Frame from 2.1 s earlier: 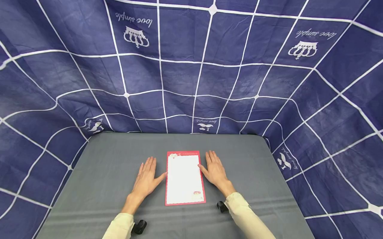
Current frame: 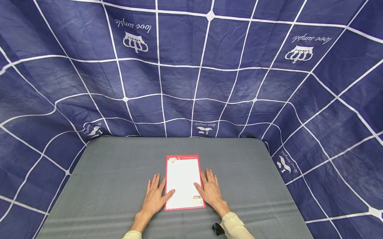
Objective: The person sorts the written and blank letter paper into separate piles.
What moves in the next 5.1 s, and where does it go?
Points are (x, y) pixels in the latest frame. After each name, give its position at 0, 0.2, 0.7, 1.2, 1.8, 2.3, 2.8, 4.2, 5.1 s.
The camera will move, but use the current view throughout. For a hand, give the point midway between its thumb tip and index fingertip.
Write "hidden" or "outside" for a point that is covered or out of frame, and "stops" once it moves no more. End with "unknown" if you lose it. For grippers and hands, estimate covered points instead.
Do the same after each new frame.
red-bordered letter paper: (184, 182) (184, 182) (184, 182) (184, 181) (185, 182) (185, 182) (176, 180) (149, 186) (146, 188)
left hand: (166, 186) (167, 186) (167, 186) (166, 183) (164, 183) (163, 184) (154, 182) (125, 189) (120, 192)
right hand: (196, 180) (196, 180) (196, 180) (197, 177) (199, 176) (200, 177) (192, 174) (166, 181) (163, 184)

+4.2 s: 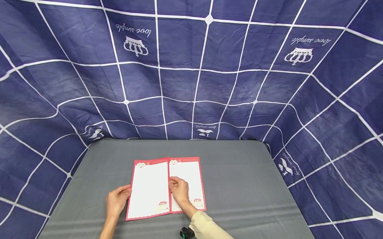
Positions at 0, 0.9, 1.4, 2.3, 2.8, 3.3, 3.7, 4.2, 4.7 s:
red-bordered letter paper: (150, 189) (146, 190) (145, 190) (141, 191) stops
left hand: (125, 191) (120, 195) (119, 194) (114, 194) (118, 190) (139, 184) (156, 188) (165, 193) (167, 194)
right hand: (166, 183) (163, 187) (162, 187) (157, 189) (162, 184) (187, 175) (199, 179) (200, 184) (199, 185)

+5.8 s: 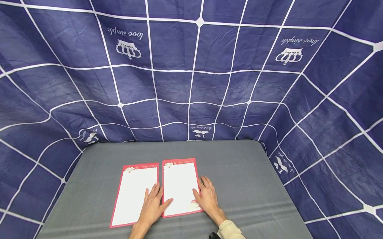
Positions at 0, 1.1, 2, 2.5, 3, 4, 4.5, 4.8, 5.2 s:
red-bordered letter paper: (181, 187) (180, 186) (180, 189) (181, 189) (181, 187) (194, 183) (210, 180) (219, 179) (222, 181)
left hand: (164, 196) (163, 194) (162, 195) (161, 193) (159, 193) (173, 184) (190, 182) (200, 181) (204, 183)
right hand: (194, 187) (194, 184) (194, 185) (196, 184) (196, 184) (209, 180) (226, 179) (236, 180) (239, 181)

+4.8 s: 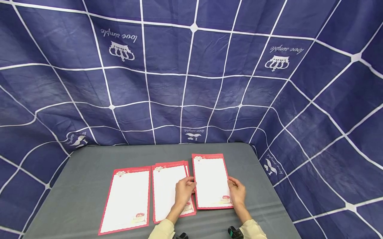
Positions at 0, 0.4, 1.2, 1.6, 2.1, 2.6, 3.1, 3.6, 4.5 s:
left hand: (193, 183) (197, 185) (199, 188) (200, 192) (199, 187) (173, 183) (156, 189) (154, 196) (154, 198)
right hand: (228, 181) (230, 182) (231, 185) (231, 185) (231, 183) (212, 176) (194, 184) (188, 190) (187, 192)

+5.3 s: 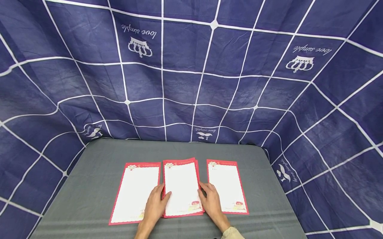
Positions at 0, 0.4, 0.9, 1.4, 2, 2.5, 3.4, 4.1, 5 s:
red-bordered letter paper: (182, 188) (183, 189) (183, 188) (184, 188) (182, 187) (175, 186) (158, 184) (142, 188) (138, 191)
left hand: (164, 191) (164, 191) (162, 191) (162, 191) (160, 191) (152, 190) (133, 189) (115, 192) (110, 195)
right hand: (197, 189) (198, 188) (198, 188) (200, 188) (198, 187) (191, 187) (175, 186) (158, 191) (153, 194)

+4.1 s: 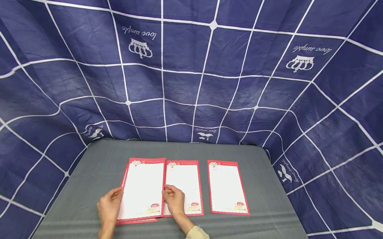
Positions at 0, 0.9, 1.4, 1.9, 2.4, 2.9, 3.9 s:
left hand: (116, 192) (111, 195) (109, 197) (110, 196) (109, 197) (110, 194) (136, 187)
right hand: (159, 191) (154, 194) (153, 195) (154, 194) (155, 193) (165, 189) (189, 184)

